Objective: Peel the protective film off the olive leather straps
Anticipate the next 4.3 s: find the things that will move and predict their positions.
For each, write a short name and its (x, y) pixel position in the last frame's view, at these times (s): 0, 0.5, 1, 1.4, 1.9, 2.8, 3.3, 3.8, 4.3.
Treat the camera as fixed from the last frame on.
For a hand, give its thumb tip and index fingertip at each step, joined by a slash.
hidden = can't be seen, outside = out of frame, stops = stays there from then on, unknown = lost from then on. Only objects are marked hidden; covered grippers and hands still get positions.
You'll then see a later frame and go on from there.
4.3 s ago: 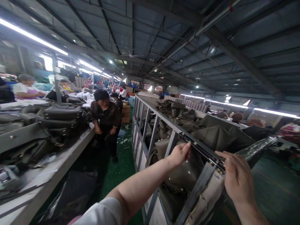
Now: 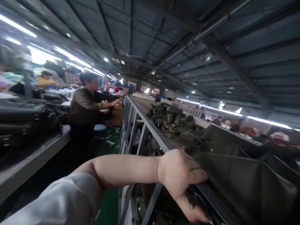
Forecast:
grey barred metal cart gate: (136, 137) (135, 141) (156, 145) (160, 148) (164, 139) (163, 139) (160, 137) (150, 133) (150, 133)
left hand: outside/(200, 184) (212, 201)/(210, 176) (240, 200)/(221, 172) (233, 189)/(219, 167) (230, 181)/(235, 173) (231, 180)/(230, 170) (234, 181)/(230, 172) (196, 131)/(188, 139) (189, 130)/(181, 136)

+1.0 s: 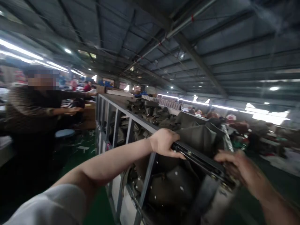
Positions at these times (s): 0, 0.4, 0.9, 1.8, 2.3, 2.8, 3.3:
grey barred metal cart gate: (120, 134) (123, 135) (124, 126) (124, 126) (122, 125) (117, 126) (116, 125)
left hand: (185, 162)/(177, 146) (183, 156)/(177, 143) (180, 150)/(185, 144) (180, 149)/(183, 143) (182, 149)/(183, 145) (160, 117)/(156, 127) (155, 118)/(151, 125)
right hand: (236, 155)/(219, 165) (233, 148)/(222, 167) (231, 148)/(221, 167) (229, 148)/(222, 168) (229, 150)/(223, 168) (187, 158)/(171, 163) (174, 145)/(175, 160)

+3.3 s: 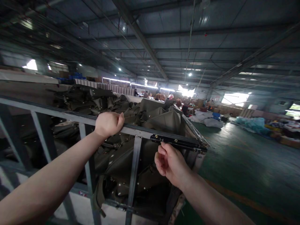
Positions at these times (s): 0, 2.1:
grey barred metal cart gate: (52, 149) outside
left hand: (123, 115)/(118, 124) (96, 141)/(100, 145)
right hand: (159, 140)/(164, 153) (174, 208)/(178, 192)

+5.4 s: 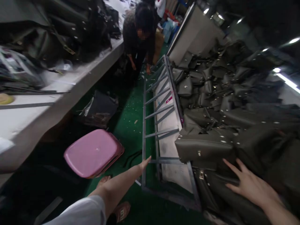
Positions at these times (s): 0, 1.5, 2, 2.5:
grey barred metal cart gate: (157, 116) (178, 91) stops
olive leather handbag: hidden hidden (181, 93) (176, 98)
right hand: (231, 182)/(227, 162) (225, 125)/(238, 121) (196, 102)/(197, 100) (193, 103)/(194, 100)

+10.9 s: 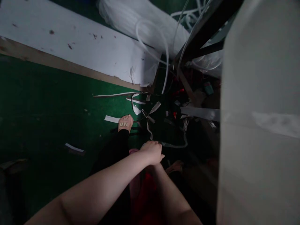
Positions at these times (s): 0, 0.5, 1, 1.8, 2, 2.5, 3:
clear protective film strip: (199, 113) outside outside outside outside outside outside
left hand: (164, 156)/(160, 151) outside outside unknown

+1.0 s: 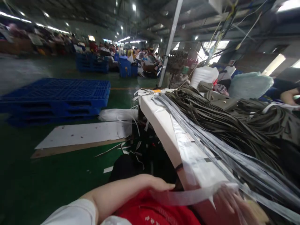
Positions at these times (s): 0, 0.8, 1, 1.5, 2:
clear protective film strip: (185, 197) (228, 205) (232, 214) (232, 205) (177, 169)
left hand: (176, 191)/(168, 199) (246, 215)/(229, 219) outside/(230, 223) (237, 212)/(232, 224) (183, 172)/(175, 178)
right hand: (227, 202)/(220, 195) outside/(254, 214) outside (245, 210)/(236, 209) (215, 181)/(211, 180)

